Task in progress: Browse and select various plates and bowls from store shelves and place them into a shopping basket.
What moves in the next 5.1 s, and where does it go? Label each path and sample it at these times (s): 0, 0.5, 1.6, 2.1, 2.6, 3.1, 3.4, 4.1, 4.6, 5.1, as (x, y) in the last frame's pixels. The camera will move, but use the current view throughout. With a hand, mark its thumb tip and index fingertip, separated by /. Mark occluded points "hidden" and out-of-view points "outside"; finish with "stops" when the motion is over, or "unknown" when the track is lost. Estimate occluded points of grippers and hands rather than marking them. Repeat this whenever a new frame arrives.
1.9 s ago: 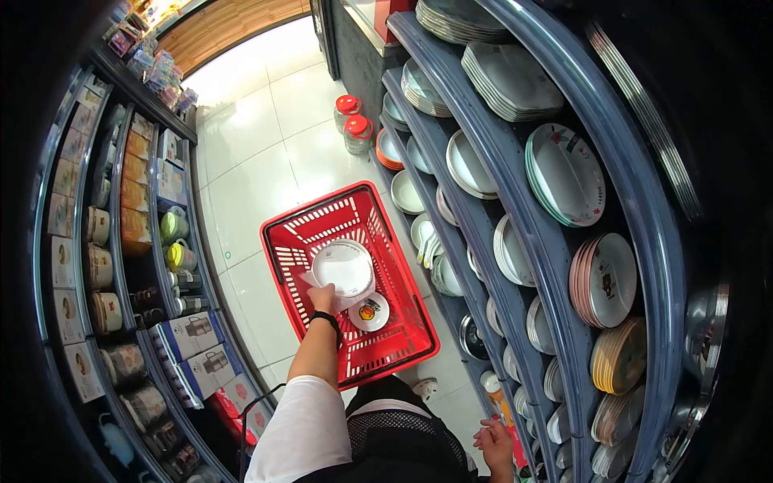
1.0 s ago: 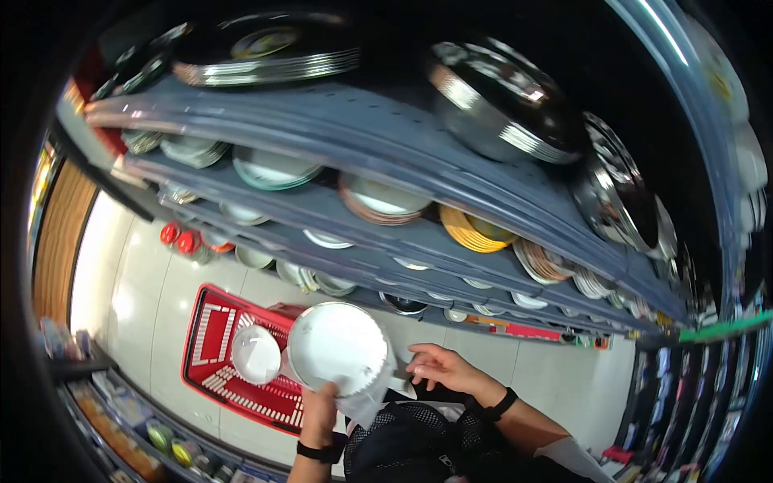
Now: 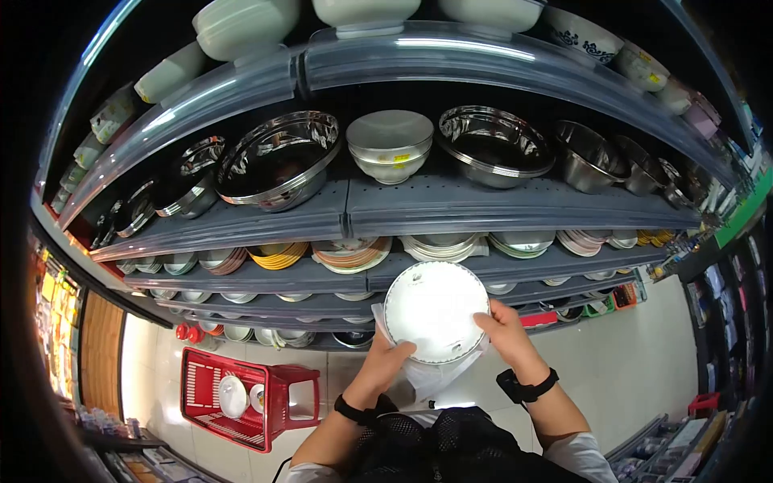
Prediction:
white plate with patterned rim and plastic sheet: (436, 312) (433, 261) (435, 257) (436, 258) (440, 239) stops
white plate with grey flower: (232, 396) (232, 396) (232, 396) (232, 396) (232, 396) (232, 396) (232, 396) (231, 395) (231, 396) (205, 385)
left hand: (409, 343)/(398, 305) (403, 275)/(399, 250) (409, 222)/(405, 211) (410, 236)/(409, 226) (337, 303)/(332, 284) (288, 383)/(283, 373) (241, 404)/(242, 401) (233, 405)/(240, 405) (239, 405)/(240, 404) (210, 398)/(207, 392)
right hand: (472, 313)/(467, 309) (471, 252)/(465, 256) (477, 208)/(481, 203) (481, 224)/(484, 214) (463, 278)/(463, 261) (386, 330)/(379, 322) (330, 351)/(332, 356) (279, 389)/(283, 385) (269, 389)/(273, 385) (269, 391)/(272, 386)

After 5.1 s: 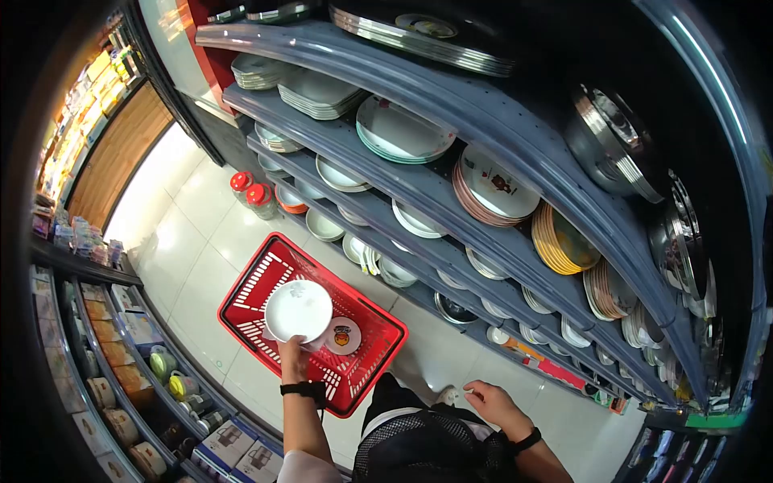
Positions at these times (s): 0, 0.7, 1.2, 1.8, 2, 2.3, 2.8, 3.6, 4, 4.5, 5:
white plate with grey flower: (298, 312) (581, 443) (614, 463) (657, 404) (662, 385) (661, 373) hidden hidden (663, 352) stops
left hand: (301, 334)/(292, 318) (576, 459)/(580, 435) (613, 468)/(619, 442) (656, 402)/(665, 375) (664, 379)/(668, 363) (668, 361)/(668, 355) (665, 349)/(665, 346) (663, 361)/(661, 357) (650, 374)/(651, 368) (553, 444)/(554, 435) (444, 428)/(442, 418)
right hand: (466, 393)/(466, 385) (585, 436)/(581, 425) (630, 455)/(628, 445) (663, 409)/(663, 402) (668, 390)/(668, 383) (670, 370)/(669, 365) (675, 346)/(675, 341) (663, 368)/(664, 363) (660, 392)/(663, 385) (601, 431)/(599, 427) (563, 435)/(561, 430)

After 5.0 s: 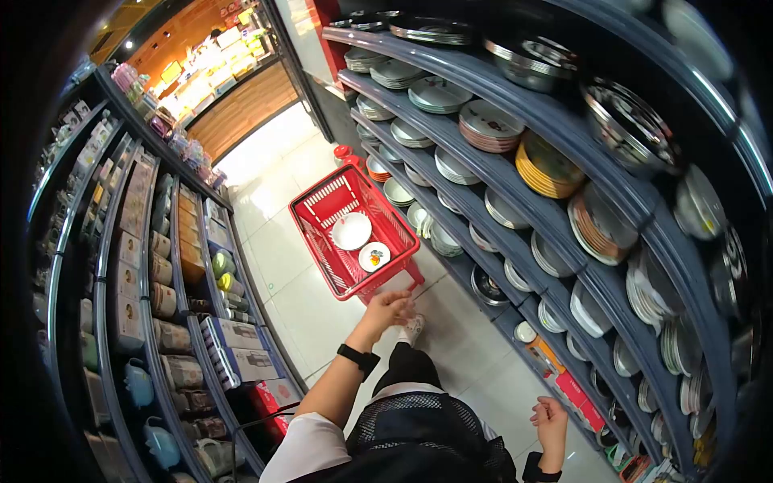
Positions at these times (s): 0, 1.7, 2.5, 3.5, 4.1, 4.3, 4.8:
white plate with red flowers: (350, 231) (354, 233) (366, 252) outside (685, 468) (697, 461) (706, 447)
left hand: (400, 292)/(404, 289) (353, 249)/(354, 244) (361, 271)/(360, 268) outside/(623, 480) (678, 461)/(676, 457) (692, 457)/(687, 452) (705, 440)/(694, 445)
right hand: (533, 405)/(532, 399) (451, 313)/(456, 313) (469, 418)/(476, 411) outside outside/(671, 481) (685, 475)/(689, 469) (706, 450)/(707, 444)

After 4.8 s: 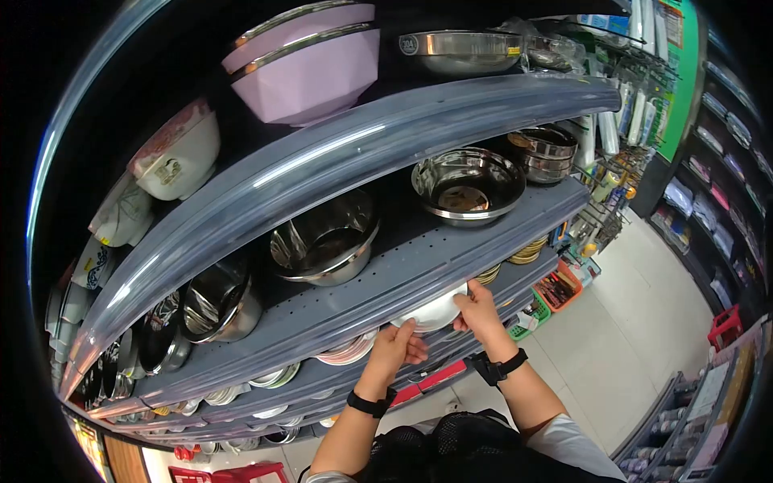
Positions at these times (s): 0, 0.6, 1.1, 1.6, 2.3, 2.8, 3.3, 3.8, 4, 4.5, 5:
white plate with red flowers: (430, 308) (426, 313) (419, 311) (412, 310) stops
left hand: (408, 315)/(416, 333) (405, 311)/(412, 322) (405, 317)/(409, 323) (397, 358)/(401, 363) outside outside outside outside outside outside outside
right hand: (453, 292)/(448, 284) (442, 288)/(443, 291) (443, 292)/(443, 285) (445, 298)/(443, 294) outside (223, 482)/(223, 481) (201, 477)/(202, 475) (207, 482)/(210, 481) outside outside outside

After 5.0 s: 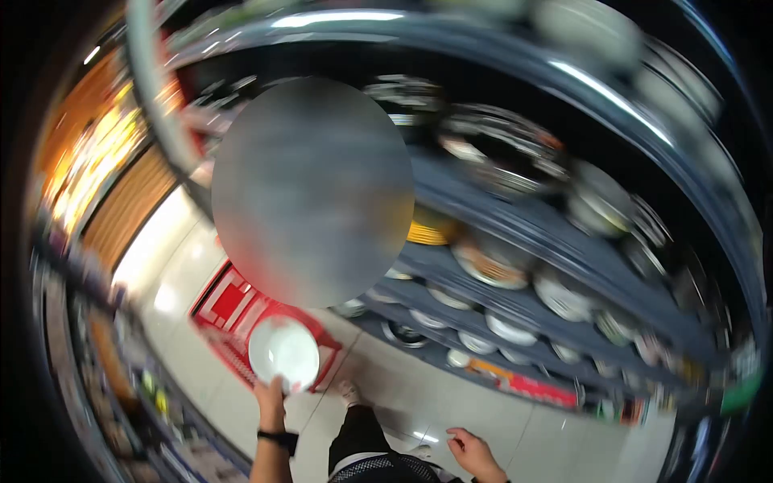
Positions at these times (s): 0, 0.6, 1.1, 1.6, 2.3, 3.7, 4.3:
white plate with red flowers: (284, 354) (582, 464) (648, 425) (680, 383) (686, 360) stops
left hand: (279, 377)/(276, 364) (568, 458)/(566, 450) (637, 417)/(634, 413) (677, 378)/(671, 377) (683, 351)/(681, 358) (676, 357)/(674, 363) (572, 460)/(560, 458)
right hand: (451, 436)/(453, 426) outside/(593, 472) (652, 442)/(651, 437) (682, 398)/(680, 394) (695, 351)/(692, 356) (687, 359)/(686, 362) (650, 401)/(646, 399)

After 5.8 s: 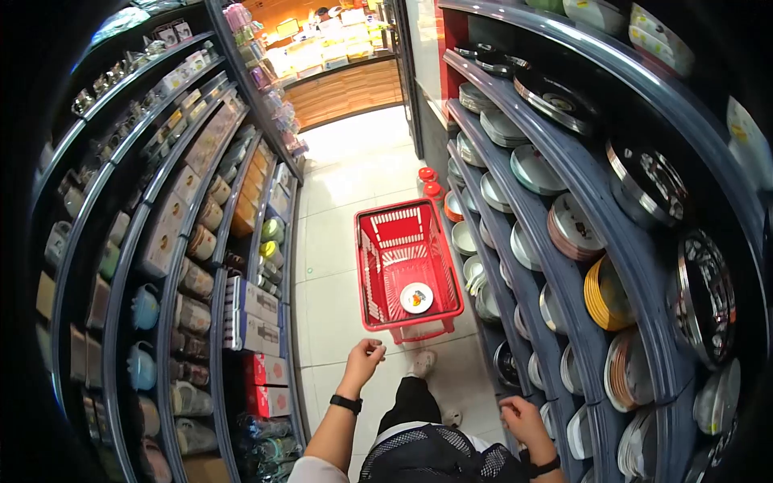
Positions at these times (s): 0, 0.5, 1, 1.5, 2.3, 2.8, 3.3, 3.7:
small dish with orange cartoon print: (415, 297) (415, 297) (417, 295) (416, 295) (419, 298) (417, 296) (422, 283) outside
left hand: (383, 344)/(379, 343) (404, 294)/(394, 293) (404, 292)/(398, 293) (401, 293)/(399, 293) (410, 295)/(399, 296) (409, 294)/(408, 293) (410, 278)/(412, 276) (465, 480)/(471, 475)
right hand: (504, 407)/(501, 402) (491, 358)/(489, 357) (475, 346)/(473, 344) (472, 347)/(471, 345) unknown

